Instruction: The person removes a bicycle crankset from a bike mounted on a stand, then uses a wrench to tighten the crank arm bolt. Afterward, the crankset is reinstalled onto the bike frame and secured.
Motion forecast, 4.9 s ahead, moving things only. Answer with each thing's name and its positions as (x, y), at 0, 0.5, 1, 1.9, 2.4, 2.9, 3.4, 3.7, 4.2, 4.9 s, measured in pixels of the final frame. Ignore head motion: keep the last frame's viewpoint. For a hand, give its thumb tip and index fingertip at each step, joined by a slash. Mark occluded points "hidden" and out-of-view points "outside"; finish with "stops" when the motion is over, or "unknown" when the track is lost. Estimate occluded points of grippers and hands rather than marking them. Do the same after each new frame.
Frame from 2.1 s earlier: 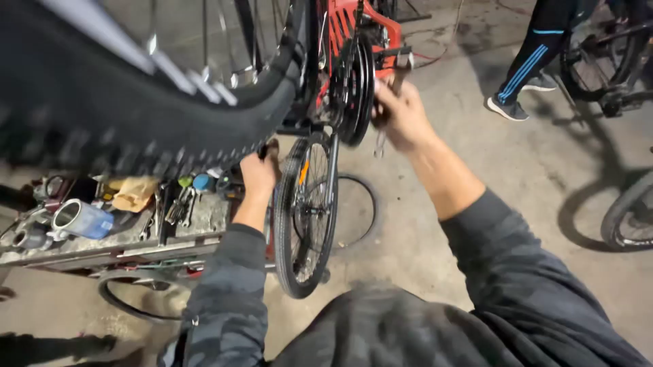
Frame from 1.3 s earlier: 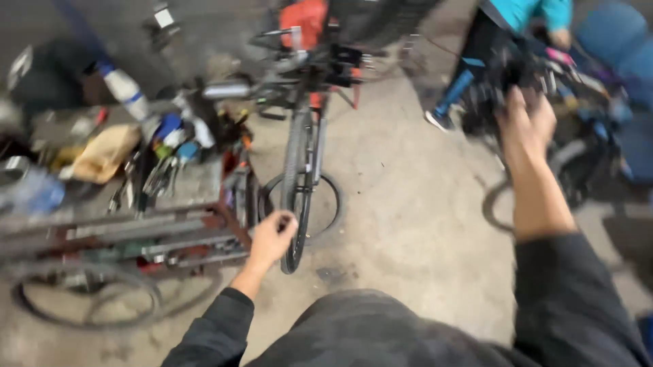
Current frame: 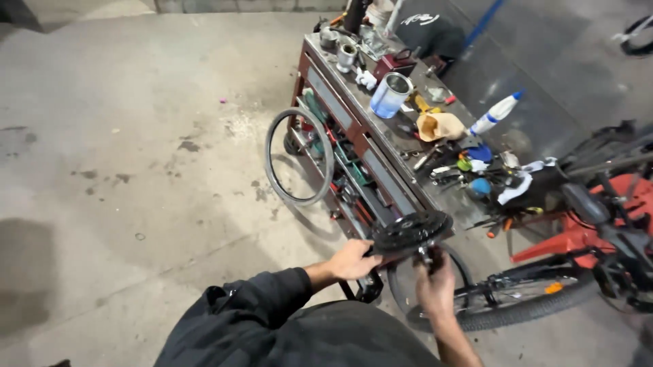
black crankset with chainrings and pedal: (406, 241) (369, 155) (268, 117) (57, 84) outside outside outside outside outside outside
silver open-end wrench: (426, 261) hidden hidden (76, 132) outside outside outside outside outside outside
left hand: (375, 260)/(374, 258) (366, 182)/(362, 193) (279, 149)/(278, 148) (92, 152)/(116, 143) outside outside outside outside outside outside
right hand: (420, 266)/(427, 248) (382, 226)/(369, 203) (279, 164)/(275, 162) (68, 126)/(60, 125) outside outside outside outside outside outside

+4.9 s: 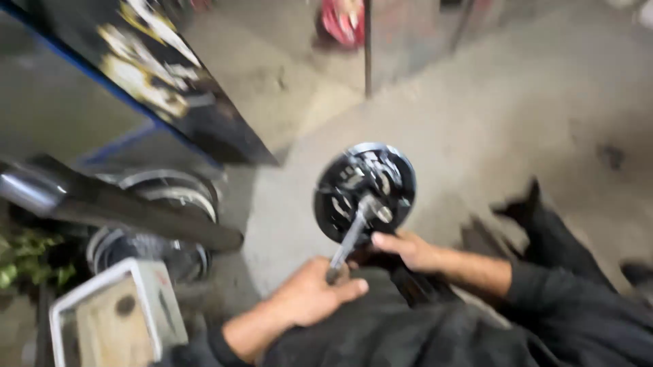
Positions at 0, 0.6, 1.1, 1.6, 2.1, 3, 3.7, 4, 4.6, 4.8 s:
black crankset with chainrings and pedal: (367, 202) (360, 206) (345, 188) (373, 153) (438, 95) outside outside outside (478, 37) (454, 59)
silver open-end wrench: (349, 241) (344, 234) (328, 214) (324, 185) (424, 104) (376, 31) outside outside outside (372, 38)
left hand: (360, 290)/(330, 296) (353, 263)/(329, 276) (341, 234)/(315, 253) (309, 192)/(306, 207) (425, 114)/(419, 127) (357, 42)/(375, 52) (323, 11)/(348, 8) (326, 2)/(346, 11) (340, 4)/outside (363, 50)/(356, 65)
right hand: (385, 240)/(370, 247) (375, 233)/(356, 241) (357, 218)/(344, 213) (376, 180)/(349, 201) (432, 128)/(414, 155) (367, 43)/(346, 25) (329, 2)/outside (361, 46)/(343, 36) (411, 103)/(402, 94) (410, 119)/(405, 106)

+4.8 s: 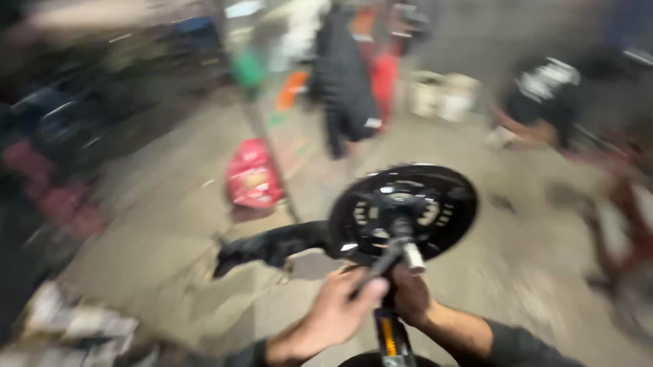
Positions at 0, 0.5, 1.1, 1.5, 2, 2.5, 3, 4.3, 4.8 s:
black crankset with chainrings and pedal: (401, 222) (583, 284) outside outside outside outside outside outside outside
silver open-end wrench: (377, 269) (480, 306) outside outside outside outside outside outside outside
left hand: (380, 287)/(372, 298) (470, 313)/(469, 326) outside outside outside outside outside outside outside
right hand: (397, 286)/(385, 277) (582, 324)/(543, 336) outside outside outside outside outside outside outside

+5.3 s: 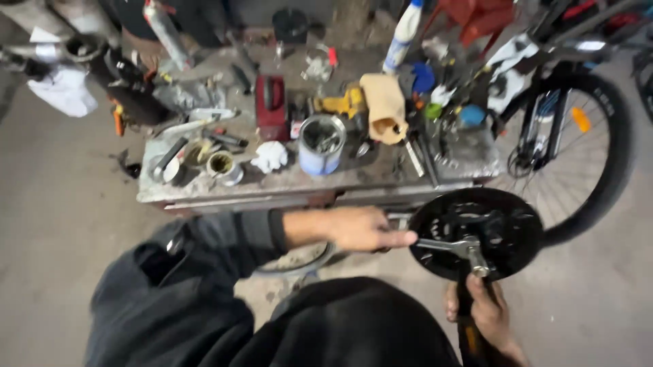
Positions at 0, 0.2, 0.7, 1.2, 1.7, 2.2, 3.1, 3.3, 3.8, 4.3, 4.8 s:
black crankset with chainrings and pedal: (474, 243) (494, 207) (556, 162) (598, 160) (529, 179) (528, 173) (517, 194) (511, 196) (507, 184) (488, 198) (543, 188)
silver open-end wrench: (428, 244) (464, 218) (556, 211) (462, 208) (169, 129) (297, 170) (425, 212) (445, 216) (514, 234) (497, 220) (520, 227)
left hand: (409, 237)/(373, 251) (448, 218)/(413, 245) (552, 222)/(544, 263) (456, 231)/(447, 243) (206, 156)/(167, 116) (155, 117)/(146, 87) (433, 227)/(442, 229) (446, 232)/(456, 247) (511, 250)/(505, 268) (495, 232)/(471, 230) (522, 239)/(502, 262)
right hand: (478, 272)/(451, 280) (509, 238)/(488, 247) (559, 197)/(523, 190) (599, 200)/(541, 191) (516, 216)/(501, 222) (515, 225)/(494, 230) (540, 228)/(526, 233) (541, 227)/(522, 235) (533, 215)/(518, 227) (520, 227)/(505, 236) (570, 219)/(543, 227)

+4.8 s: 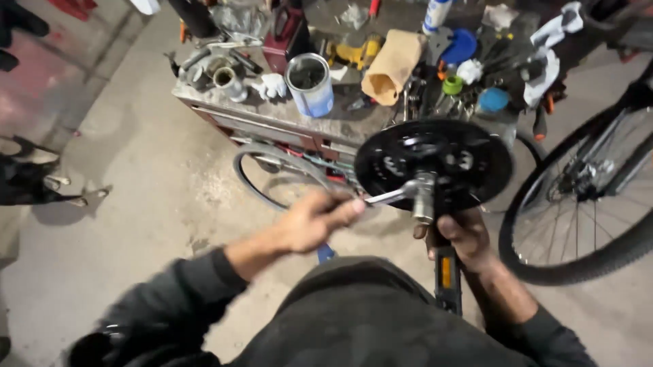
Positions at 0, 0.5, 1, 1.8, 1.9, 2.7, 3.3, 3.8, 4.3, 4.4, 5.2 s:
black crankset with chainrings and pedal: (434, 175) (470, 149) (446, 158) (406, 197) (408, 201) (427, 162) (384, 183) (345, 124) (308, 128) (293, 146) (347, 163)
silver open-end wrench: (375, 199) (419, 195) (376, 166) (369, 198) (364, 202) (364, 172) (339, 176) (311, 147) (270, 145) (255, 148) (290, 139)
left hand: (361, 206)/(349, 226) (404, 208)/(400, 231) (355, 177)/(340, 172) (359, 197)/(332, 190) (350, 206)/(324, 202) (347, 180)/(327, 183) (325, 177)/(286, 153) (298, 159)/(302, 180) (254, 154)/(251, 170) (240, 148)/(231, 148) (275, 143)/(249, 122)
right hand: (441, 214)/(423, 218) (450, 204)/(431, 199) (444, 200)/(447, 224) (426, 242)/(426, 249) (424, 242)/(427, 258) (437, 198)/(439, 222) (402, 220)/(405, 220) (355, 181)/(352, 186) (319, 179)/(323, 188) (309, 190)/(317, 197) (368, 198)/(374, 202)

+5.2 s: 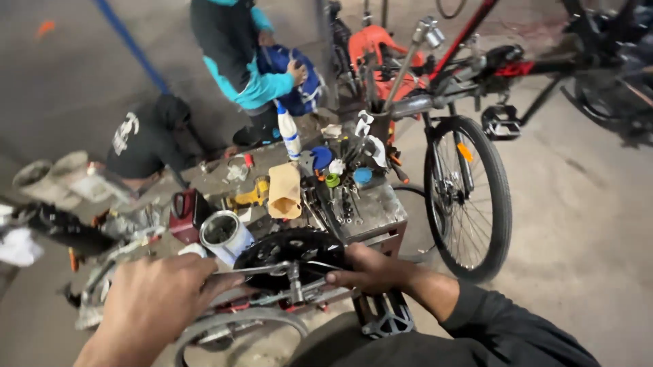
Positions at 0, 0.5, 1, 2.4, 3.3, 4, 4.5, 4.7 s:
black crankset with chainrings and pedal: (299, 264) (352, 248) (332, 251) (358, 295) (369, 246) (320, 276) (310, 289) (322, 280)
silver open-end wrench: (245, 271) (324, 271) (308, 295) (328, 361) (362, 287) (279, 329) (251, 351) (324, 332)
left hand: (234, 281)/(202, 279) (321, 283)/(309, 286) (308, 309)/(286, 331) outside (360, 289)/(384, 300) (274, 334)/(250, 342) (256, 357)/outside (311, 335)/(335, 353)
right hand: (331, 280)/(338, 282) (383, 261)/(378, 259) (365, 273)/(359, 274) (401, 319)/(390, 310) (398, 269)/(392, 265) (351, 310)/(362, 315) (343, 310)/(353, 330) (345, 309)/(356, 332)

